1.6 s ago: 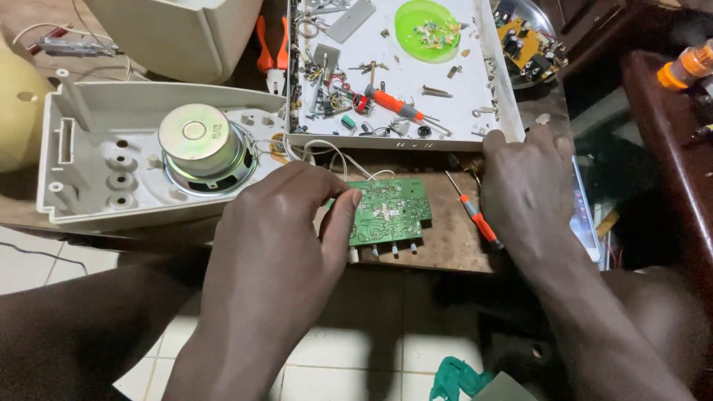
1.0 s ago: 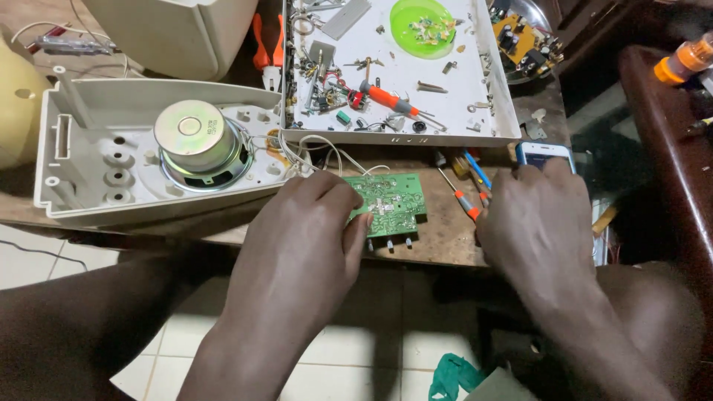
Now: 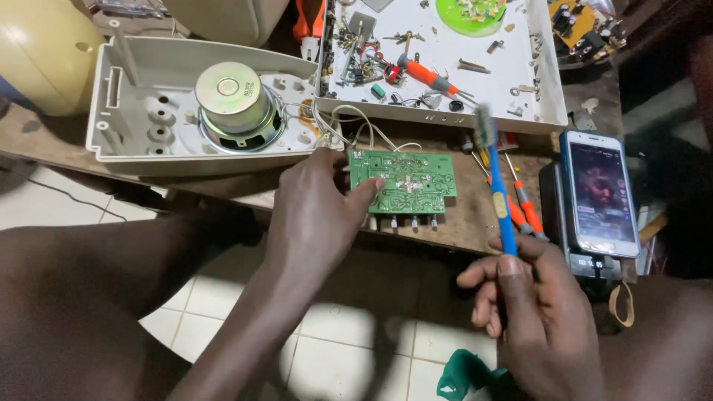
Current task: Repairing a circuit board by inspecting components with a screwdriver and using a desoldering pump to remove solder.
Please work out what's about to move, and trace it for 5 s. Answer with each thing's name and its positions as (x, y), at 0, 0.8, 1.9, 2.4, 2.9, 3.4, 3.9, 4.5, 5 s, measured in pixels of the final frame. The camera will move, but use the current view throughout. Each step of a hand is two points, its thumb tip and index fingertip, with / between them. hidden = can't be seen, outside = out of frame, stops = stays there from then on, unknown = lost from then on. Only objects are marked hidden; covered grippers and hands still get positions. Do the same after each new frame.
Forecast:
green circuit board: (404, 184) (380, 188) (372, 186) (358, 185) (355, 193) (369, 197) (365, 185) (388, 188) (382, 170)
blue toothbrush: (498, 192) (375, 237) (364, 239) (394, 218) (415, 207) (409, 227) (367, 241) (372, 229) (365, 227)
left hand: (377, 180)/(344, 167) (342, 151)/(343, 140) (297, 120)/(353, 150) (288, 121)/(344, 138) (292, 126)/(352, 147) (296, 139)/(300, 95) (282, 118)/(314, 109) (324, 157)/(363, 139) (317, 145)/(357, 127)
right hand: (509, 258)/(493, 245) (404, 292)/(395, 316) (392, 277)/(395, 308) (408, 258)/(408, 290) (422, 244)/(418, 283) (424, 263)/(425, 303) (396, 275)/(405, 310) (387, 274)/(392, 316) (378, 267)/(390, 311)

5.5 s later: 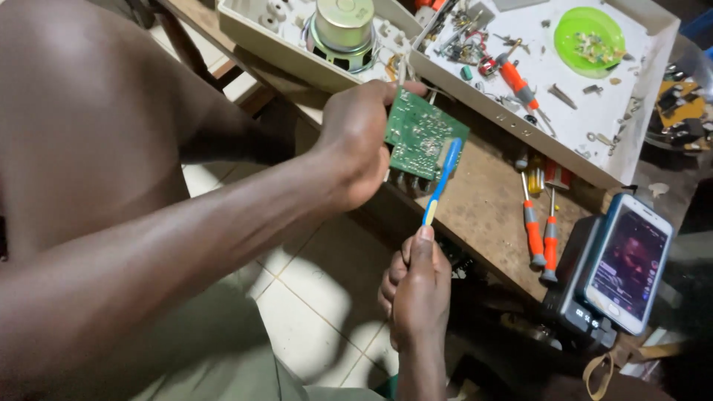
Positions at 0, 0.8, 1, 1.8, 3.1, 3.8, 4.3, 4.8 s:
green circuit board: (427, 136) (415, 142) (417, 144) (428, 174) (439, 136) (457, 154) (462, 199) (478, 204)
blue toothbrush: (436, 200) (443, 212) (393, 204) (435, 193) (573, 219) (591, 123) (580, 221) (575, 244)
left hand: (397, 97)/(433, 93) (401, 99)/(405, 96) (404, 95)/(411, 94) (405, 71)/(428, 81) (409, 73)/(421, 92) (420, 85)/(431, 93) (446, 129)/(442, 128) (458, 130)/(453, 128)
right hand: (427, 227)/(411, 267) (432, 242)/(421, 282) (393, 241)/(385, 283) (425, 230)/(407, 268) (507, 248)/(488, 281) (495, 184)/(525, 199) (499, 260)/(529, 260) (515, 277)/(538, 232)

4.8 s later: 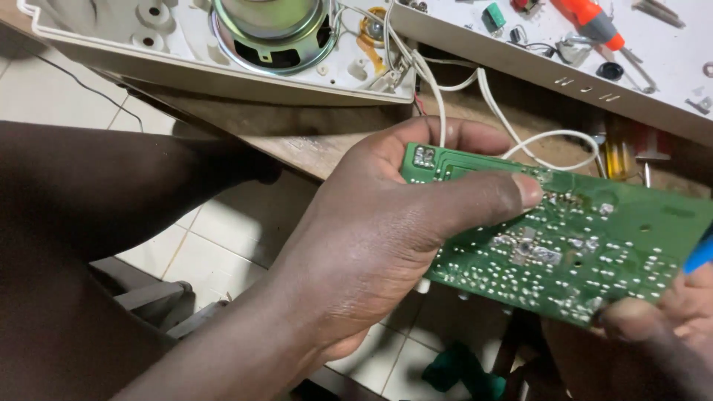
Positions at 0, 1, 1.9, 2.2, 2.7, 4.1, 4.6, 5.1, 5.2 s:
green circuit board: (548, 239) (537, 231) (533, 238) (528, 205) (515, 181) (511, 175) stops
blue toothbrush: (701, 255) outside outside (712, 204) (626, 215) (644, 180) stops
left hand: (530, 190)/(505, 156) (518, 177)/(474, 139) (513, 157)/(500, 153) (495, 191)/(430, 108) (463, 199)/(447, 126) unknown
right hand: (607, 313)/(626, 230) (579, 302)/(653, 297) (608, 302)/(590, 226) (564, 253)/(605, 285) (538, 215)/(576, 228) outside outside outside outside

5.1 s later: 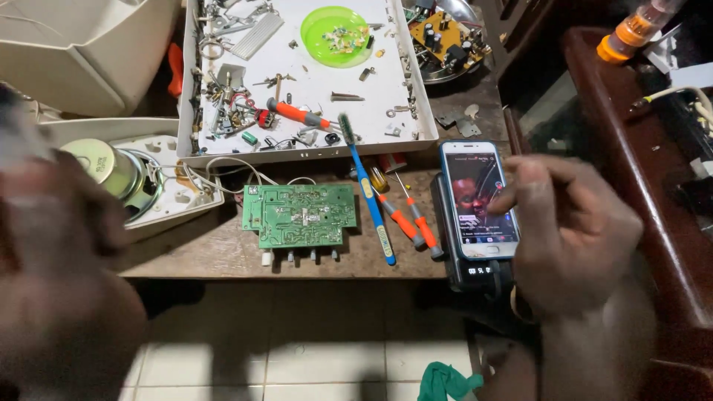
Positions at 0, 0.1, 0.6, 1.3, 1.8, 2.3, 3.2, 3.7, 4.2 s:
green circuit board: (300, 216) (300, 216) (300, 216) (264, 214) (200, 200) (156, 193) (153, 190) (147, 184) (177, 186)
soldering iron: hidden (185, 157) (439, 205) (372, 217) (340, 243) (348, 267) (353, 268) (365, 277) (374, 284)
right hand: (523, 169)/(504, 171) (450, 219)/(423, 209) (396, 227)/(386, 235) (345, 245)/(340, 256) (335, 264)/(325, 268) (344, 284)/(342, 269) (350, 280)/(341, 274) unknown

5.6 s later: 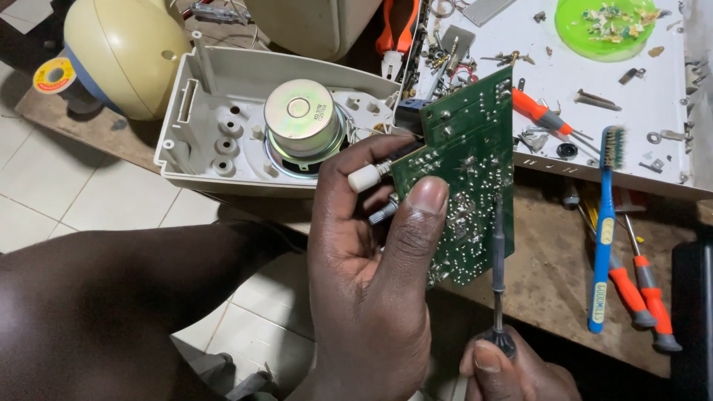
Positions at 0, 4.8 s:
green circuit board: (461, 184) (410, 196)
soldering iron: (498, 329) (535, 340)
left hand: (431, 189)/(409, 143) (366, 141)/(378, 139)
right hand: (483, 335)/(462, 378) (511, 357)/(519, 399)

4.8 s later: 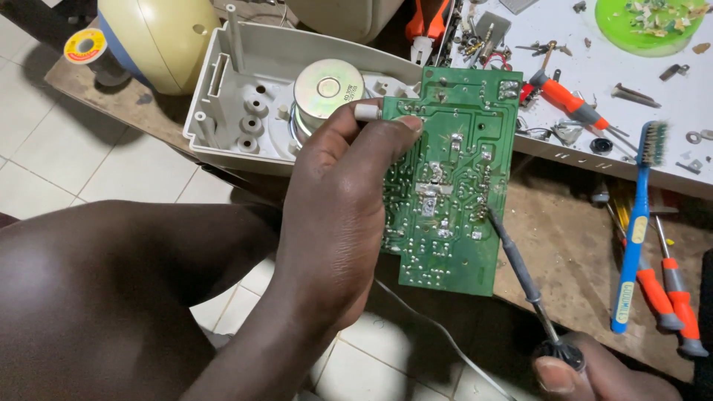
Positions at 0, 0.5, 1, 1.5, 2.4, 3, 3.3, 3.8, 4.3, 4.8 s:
green circuit board: (448, 182) (461, 188) (514, 229) (530, 228) (532, 235) (523, 237) (527, 238) (522, 226) (519, 221) (525, 223)
soldering iron: (553, 340) (567, 322) (630, 288) (647, 283) (646, 281) (590, 273) (570, 275) (558, 291) (562, 297) (572, 296)
left hand: (408, 122)/(418, 121) (429, 134)/(408, 114) (476, 220)/(463, 201) (480, 232)/(470, 230) (487, 243)/(467, 194) (483, 230)/(463, 169) (475, 217)/(468, 179) (480, 208)/(508, 157) (482, 209)/(509, 171) (519, 208)/(536, 167)
right hand: (528, 355)/(533, 397) (559, 335)/(536, 364) (580, 310)/(552, 299) (588, 304)/(575, 286) (594, 312)/(583, 319) (571, 312)/(557, 312) (566, 311)/(551, 304) (571, 318)/(538, 356) (582, 323)/(544, 361) (593, 319)/(547, 356)

